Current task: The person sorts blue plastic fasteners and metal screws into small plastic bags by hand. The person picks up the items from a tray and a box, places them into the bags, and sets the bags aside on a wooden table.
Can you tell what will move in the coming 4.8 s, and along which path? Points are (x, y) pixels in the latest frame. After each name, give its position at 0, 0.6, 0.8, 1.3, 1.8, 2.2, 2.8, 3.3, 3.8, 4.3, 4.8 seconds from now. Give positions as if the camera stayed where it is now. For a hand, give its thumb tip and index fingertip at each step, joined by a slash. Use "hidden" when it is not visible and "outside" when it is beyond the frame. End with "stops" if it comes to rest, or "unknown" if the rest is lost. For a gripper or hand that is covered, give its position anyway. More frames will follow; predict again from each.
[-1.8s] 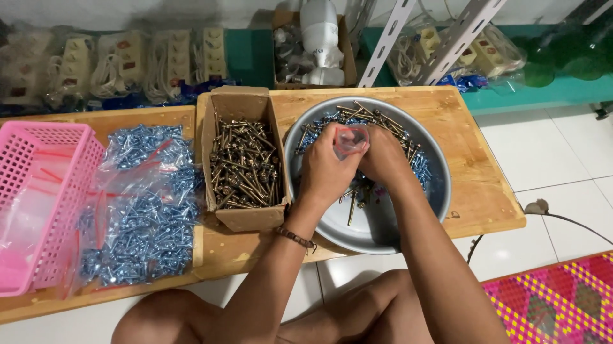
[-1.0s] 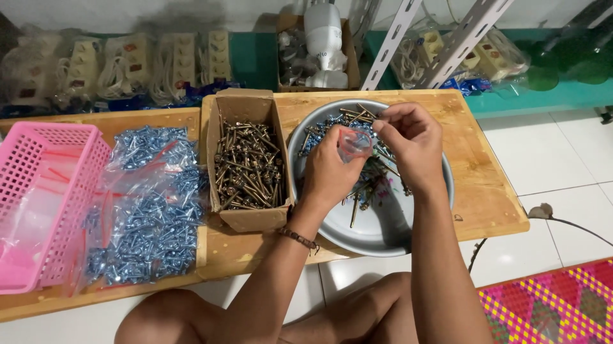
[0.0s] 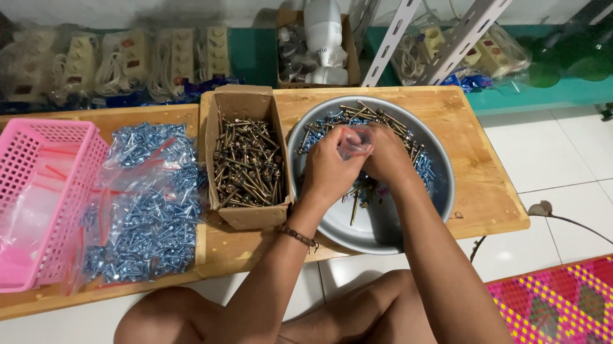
right hand: (355, 150)/(356, 144) (363, 150)/(363, 150) (369, 141)/(370, 140) (373, 137)/(365, 128) (364, 153)/(371, 154) (380, 134)/(378, 127) (376, 123)/(373, 117) (362, 158)/(365, 153) (364, 163)/(368, 159) (386, 127)/(383, 119) (369, 135)/(366, 128)

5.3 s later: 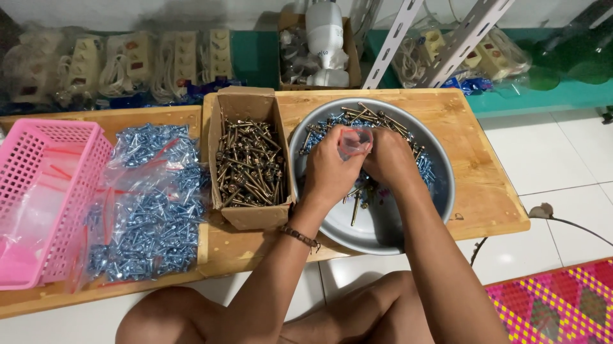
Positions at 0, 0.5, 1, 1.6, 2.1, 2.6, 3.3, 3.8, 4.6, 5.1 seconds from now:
right hand: (363, 150)/(366, 150) (369, 150)/(371, 150) (367, 134)/(368, 125) (369, 154)/(366, 150) (383, 129)/(383, 124) (367, 135)/(368, 130) (357, 149)/(358, 143) (381, 123)/(389, 114) (373, 138)/(374, 132) (366, 149)/(374, 147)

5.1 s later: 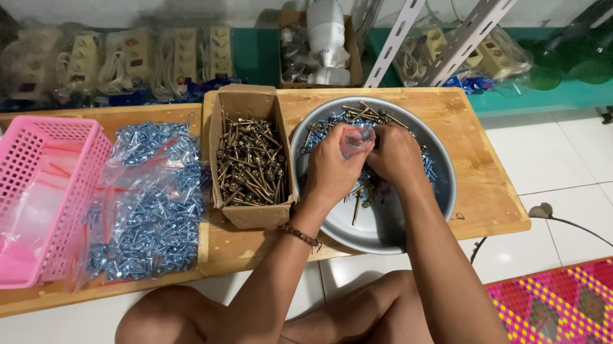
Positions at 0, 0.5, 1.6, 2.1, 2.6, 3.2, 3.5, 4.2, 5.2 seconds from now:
small clear zip bag with red seal: (357, 141) (361, 142) (356, 140) (358, 141) (356, 143) (366, 145) (385, 150) (152, 230) hidden
left hand: (373, 147)/(360, 139) (371, 149)/(363, 140) (372, 145)/(360, 139) (371, 147)/(361, 139) (368, 148)/(361, 137) (364, 138)/(361, 132) (379, 138)/(379, 139) (117, 221)/(102, 215) (3, 208)/(4, 196)
right hand: (367, 149)/(375, 147) (378, 126)/(383, 120) (364, 143)/(362, 129) (382, 132)/(380, 129) (369, 137)/(362, 130) (381, 138)/(380, 139) (411, 138)/(412, 121) (201, 186)/(185, 177) (16, 170)/(10, 179)

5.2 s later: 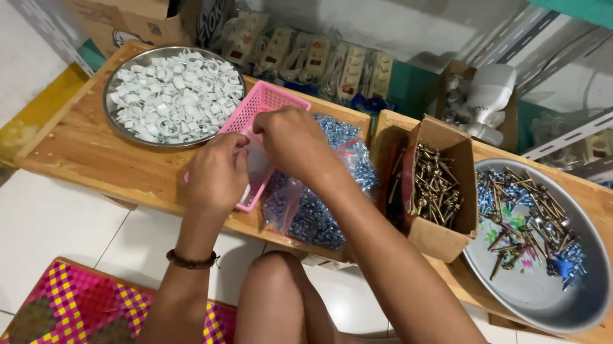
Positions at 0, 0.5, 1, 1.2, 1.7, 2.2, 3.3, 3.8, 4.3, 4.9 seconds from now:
small clear zip bag with red seal: hidden (249, 141) (252, 148) (260, 144) (269, 143) (302, 135) (496, 309) (532, 334) (536, 329) (566, 216)
left hand: (243, 155)/(245, 147) (244, 166)/(250, 151) (249, 150)/(232, 121) (251, 149)/(243, 131) (246, 148)/(248, 145) (268, 141)/(265, 93) (508, 324)/(508, 289) outside/(550, 284) (536, 338)/(540, 293) (606, 231)/(589, 200)
right hand: (270, 133)/(261, 137) (264, 137)/(265, 132) (258, 142)/(258, 131) (267, 133)/(267, 111) (290, 119)/(291, 117) (329, 120)/(331, 119) (505, 316)/(517, 312) outside/(534, 321) outside/(541, 315) (561, 231)/(553, 218)

